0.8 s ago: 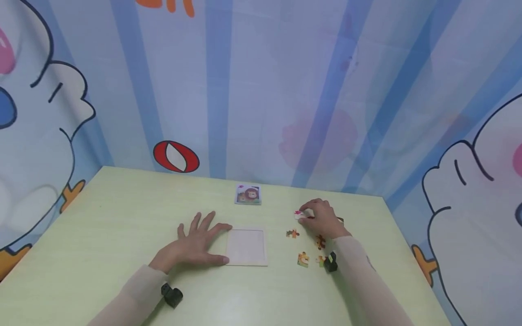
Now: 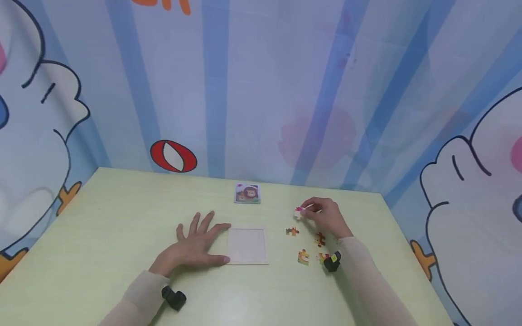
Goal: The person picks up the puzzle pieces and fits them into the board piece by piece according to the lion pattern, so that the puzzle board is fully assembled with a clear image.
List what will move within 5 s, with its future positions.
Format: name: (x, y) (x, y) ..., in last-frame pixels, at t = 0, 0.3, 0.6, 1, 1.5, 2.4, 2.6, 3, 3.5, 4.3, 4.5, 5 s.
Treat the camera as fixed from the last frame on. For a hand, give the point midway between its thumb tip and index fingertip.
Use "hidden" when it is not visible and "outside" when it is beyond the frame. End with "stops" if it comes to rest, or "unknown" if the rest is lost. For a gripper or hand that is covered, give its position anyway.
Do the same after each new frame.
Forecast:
white puzzle piece with pink spot: (299, 213) (289, 212) (279, 213) (264, 222) (252, 226) (244, 231) (240, 234) stops
right hand: (297, 207) (288, 206) (280, 207) (265, 213) (254, 218) (247, 221) (243, 223) (240, 224) (239, 225) (243, 218) (250, 213) (282, 204)

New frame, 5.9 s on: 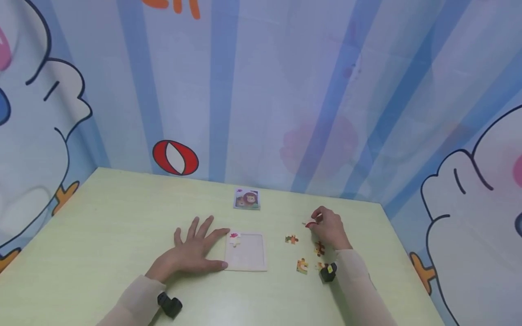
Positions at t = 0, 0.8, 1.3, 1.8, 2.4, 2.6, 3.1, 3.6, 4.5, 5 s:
white puzzle piece with red-brown mane arc: (310, 223) (296, 217) (276, 221) (260, 228) (246, 236) stops
right hand: (306, 217) (294, 211) (278, 215) (262, 222) (250, 227) (250, 228) (249, 230) (251, 230) (251, 228) (268, 218)

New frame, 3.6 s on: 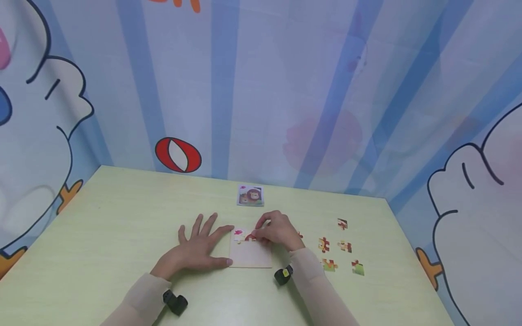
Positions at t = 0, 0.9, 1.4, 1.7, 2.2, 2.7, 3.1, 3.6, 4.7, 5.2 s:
puzzle piece with dark green corner: (343, 224) (343, 224) (343, 224) (343, 224) (343, 224) (343, 224) (343, 223) (342, 223) (329, 219) (307, 221)
right hand: (255, 227) (255, 225) (271, 215) (288, 212) (311, 209) (330, 216) (337, 219) (336, 219) (326, 212) (305, 213)

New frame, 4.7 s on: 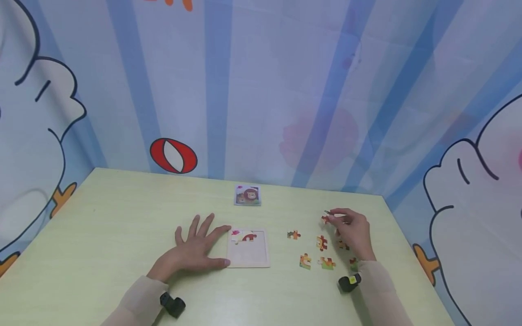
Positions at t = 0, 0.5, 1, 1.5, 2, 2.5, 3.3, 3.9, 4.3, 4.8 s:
puzzle piece with dark green corner: (326, 217) (305, 220) (284, 225) (266, 233) (258, 235) stops
right hand: (324, 210) (302, 212) (283, 216) (267, 225) (259, 227) (258, 227) (263, 223) (281, 215) (291, 224) (291, 228)

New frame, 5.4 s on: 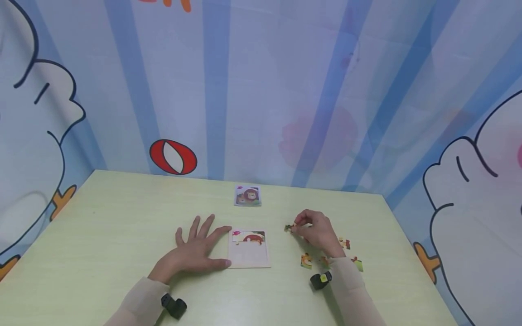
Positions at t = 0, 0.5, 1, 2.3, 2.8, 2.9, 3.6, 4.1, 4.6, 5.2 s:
green and orange puzzle piece: (290, 227) (275, 222) (259, 228) (238, 247) stops
right hand: (290, 221) (276, 215) (262, 221) (242, 238) (243, 237) (243, 237) (252, 232) (279, 229) (305, 231) (316, 235)

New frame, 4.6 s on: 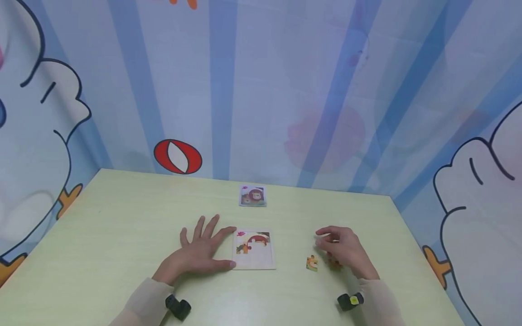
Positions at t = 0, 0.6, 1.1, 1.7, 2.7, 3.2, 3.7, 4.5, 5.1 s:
red and yellow puzzle piece: hidden (329, 243) (327, 240) (303, 233) (263, 240) (254, 247) stops
right hand: (311, 232) (322, 236) (321, 233) (299, 224) (263, 232) (253, 239) stops

